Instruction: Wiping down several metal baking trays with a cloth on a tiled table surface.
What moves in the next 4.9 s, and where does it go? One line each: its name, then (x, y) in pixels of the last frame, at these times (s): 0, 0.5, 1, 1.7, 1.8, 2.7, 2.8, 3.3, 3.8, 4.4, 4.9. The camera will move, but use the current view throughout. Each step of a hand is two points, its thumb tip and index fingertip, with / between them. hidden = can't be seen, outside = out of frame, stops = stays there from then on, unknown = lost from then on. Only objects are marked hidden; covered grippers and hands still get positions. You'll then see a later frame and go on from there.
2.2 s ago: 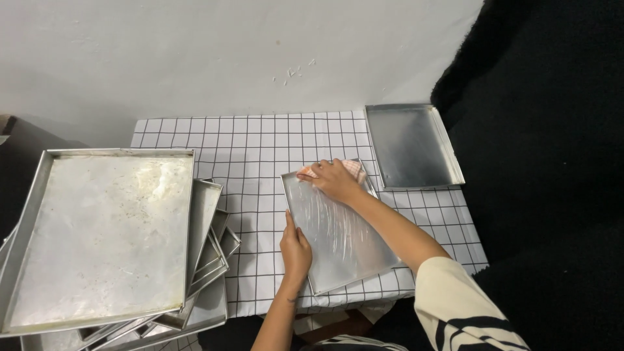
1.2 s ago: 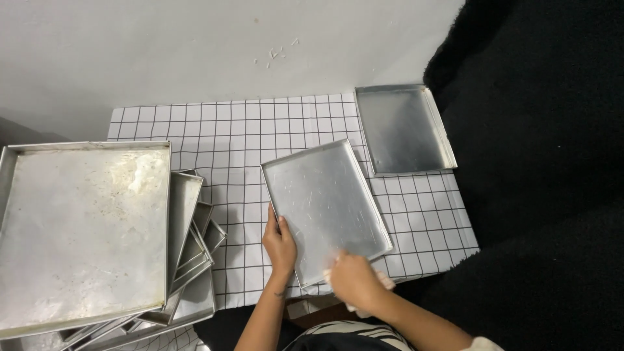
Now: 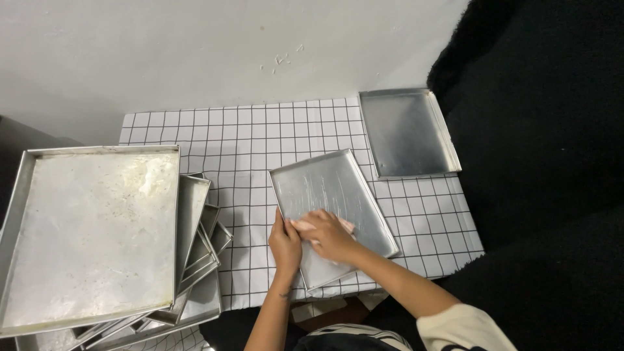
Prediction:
orange and white checked cloth: (327, 226) (420, 245) (439, 238) (370, 197) (362, 198) (290, 184) (290, 183) (290, 202) (334, 193) (330, 232) (333, 212)
shallow shiny metal baking tray: (332, 217) (325, 208) (318, 186) (319, 220) (317, 217) (315, 214) (315, 214) (317, 215) stops
left hand: (286, 222)/(278, 210) (350, 263)/(337, 234) (279, 252)/(284, 242) (274, 235)/(258, 222) (283, 238)/(263, 223) (268, 244)/(250, 223) (264, 245)/(243, 225) (271, 244)/(244, 228) (279, 239)/(263, 220) (281, 234)/(261, 218) (279, 233)/(261, 217)
right hand: (311, 241)/(303, 240) (422, 246)/(409, 238) (439, 241)/(436, 223) (367, 201)/(378, 173) (358, 205)/(363, 180) (275, 194)/(260, 183) (272, 191)/(258, 175) (258, 212)/(256, 208) (304, 193)/(303, 187) (304, 236)/(287, 232) (300, 199)/(296, 205)

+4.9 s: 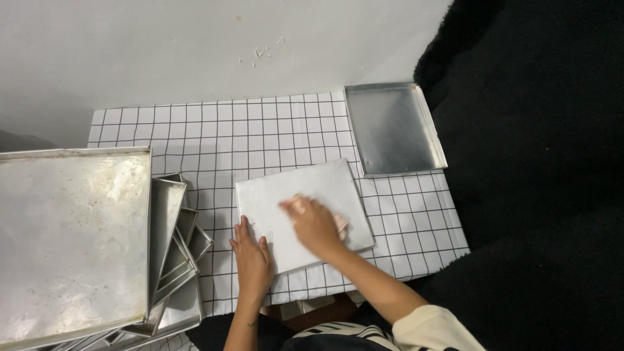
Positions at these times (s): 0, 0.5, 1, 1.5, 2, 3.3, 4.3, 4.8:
orange and white checked cloth: (317, 214) (338, 222) (323, 238) (325, 240) (313, 199) (397, 238) (390, 238) (391, 239)
shallow shiny metal baking tray: (304, 215) (303, 217) (304, 215) (304, 216) (305, 216) (300, 144) (398, 126) (392, 130)
left hand: (260, 237)/(242, 220) (258, 240)/(242, 219) (260, 239)/(243, 218) (258, 240)/(244, 219) (256, 241)/(245, 219) (278, 210)/(263, 196) (400, 182)/(412, 161) (394, 191)/(399, 162)
right hand: (282, 202)/(279, 207) (317, 224)/(298, 211) (299, 241)/(281, 227) (299, 235)/(286, 219) (291, 196)/(278, 185) (393, 222)/(394, 207) (378, 224)/(380, 214) (380, 225)/(381, 212)

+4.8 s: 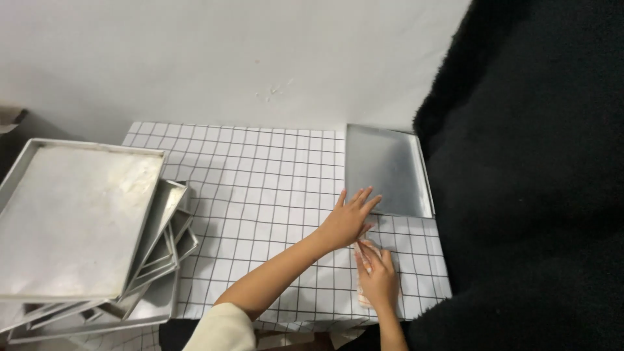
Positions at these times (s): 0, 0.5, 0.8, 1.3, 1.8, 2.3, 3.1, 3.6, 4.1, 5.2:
deeper stained metal baking tray: (72, 218) (73, 218) (89, 214) (141, 172) (248, 196) (243, 170) (56, 220) outside outside (288, 251)
left hand: (373, 224)/(379, 197) (5, 291)/outside (14, 285)/outside (35, 264)/(31, 249) (192, 225)/(162, 207) (186, 205)/(153, 186) outside outside outside (218, 244)/(215, 221)
right hand: (357, 257)/(360, 244) (358, 259)/(360, 247) (359, 260)/(360, 249) (357, 259)/(361, 246) (355, 261)/(357, 247) (354, 261)/(356, 247) (357, 260)/(358, 248) (358, 258)/(359, 246) (358, 261)/(358, 248) (371, 254)/(379, 248)

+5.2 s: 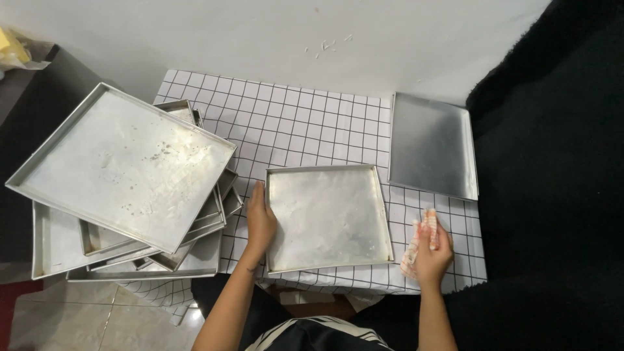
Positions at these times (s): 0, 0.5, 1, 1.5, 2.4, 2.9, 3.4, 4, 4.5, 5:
orange and white checked cloth: (419, 242) (381, 195) (300, 162) (340, 164) (374, 163) (355, 163) (345, 156) (373, 155) (379, 157) (395, 185)
left hand: (264, 205)/(260, 181) (267, 199)/(264, 178) (265, 197)/(254, 177) (266, 198)/(260, 179) (263, 213)/(260, 185) (294, 173)/(296, 162) (293, 173)/(305, 169) (292, 173)/(303, 166) stops
right hand: (420, 229)/(428, 224) (375, 199)/(361, 183) (276, 171)/(275, 173) (321, 174)/(312, 169) (349, 166)/(345, 165) (324, 168)/(327, 159) (313, 170)/(319, 166) (343, 152)/(346, 156) (352, 155)/(351, 154) (366, 176)/(369, 174)

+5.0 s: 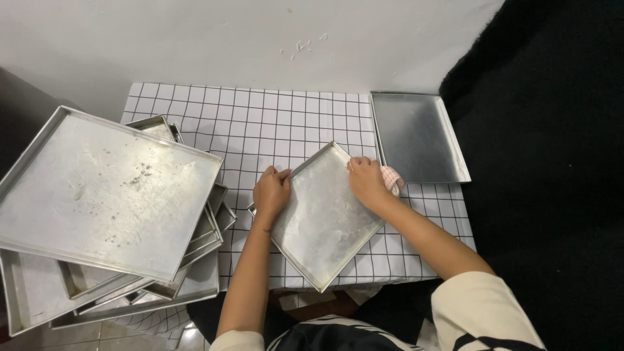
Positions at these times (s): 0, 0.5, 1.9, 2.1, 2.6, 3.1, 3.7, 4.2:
orange and white checked cloth: (384, 178) (375, 158) (347, 142) (368, 146) (366, 153) (379, 184) (421, 243) (390, 239)
deeper stained metal baking tray: (324, 214) (318, 213) (326, 206) (324, 204) (324, 205) (319, 214) (323, 201) (317, 205)
left hand: (286, 180)/(289, 172) (269, 198)/(269, 193) (258, 172)/(272, 155) (259, 171)/(272, 156) (259, 169)/(271, 157) (263, 164)/(271, 160) (261, 165)/(268, 159) (258, 170)/(252, 167)
right hand: (355, 174)/(357, 171) (353, 153)/(347, 144) (323, 151)/(325, 153) (340, 147)/(339, 147) (339, 152)/(341, 153) (349, 181)/(354, 184) (389, 240)/(390, 241) (394, 223)/(388, 206)

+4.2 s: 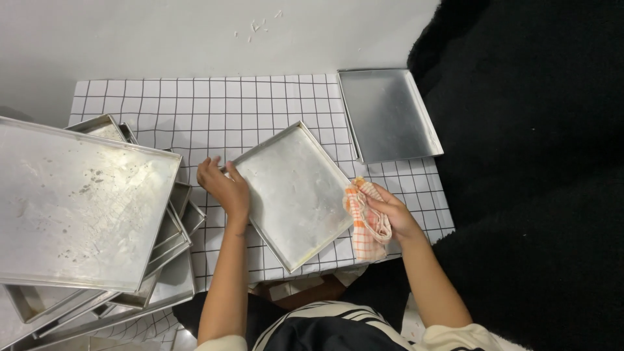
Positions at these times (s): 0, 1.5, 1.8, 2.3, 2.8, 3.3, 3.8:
orange and white checked cloth: (368, 219) (411, 219) (431, 211) (407, 229) (400, 236) (397, 237) (403, 244)
left hand: (226, 163)/(219, 159) (406, 228)/(403, 210) (456, 208)/(431, 209) (382, 257)/(377, 248) (387, 246)/(386, 236) (392, 254)/(381, 217) (399, 263)/(393, 241)
right hand: (370, 204)/(363, 187) (435, 221)/(431, 212) (450, 212)/(445, 207) (449, 238)/(443, 228) (405, 246)/(411, 228) (422, 235)/(410, 227) (420, 248)/(418, 227)

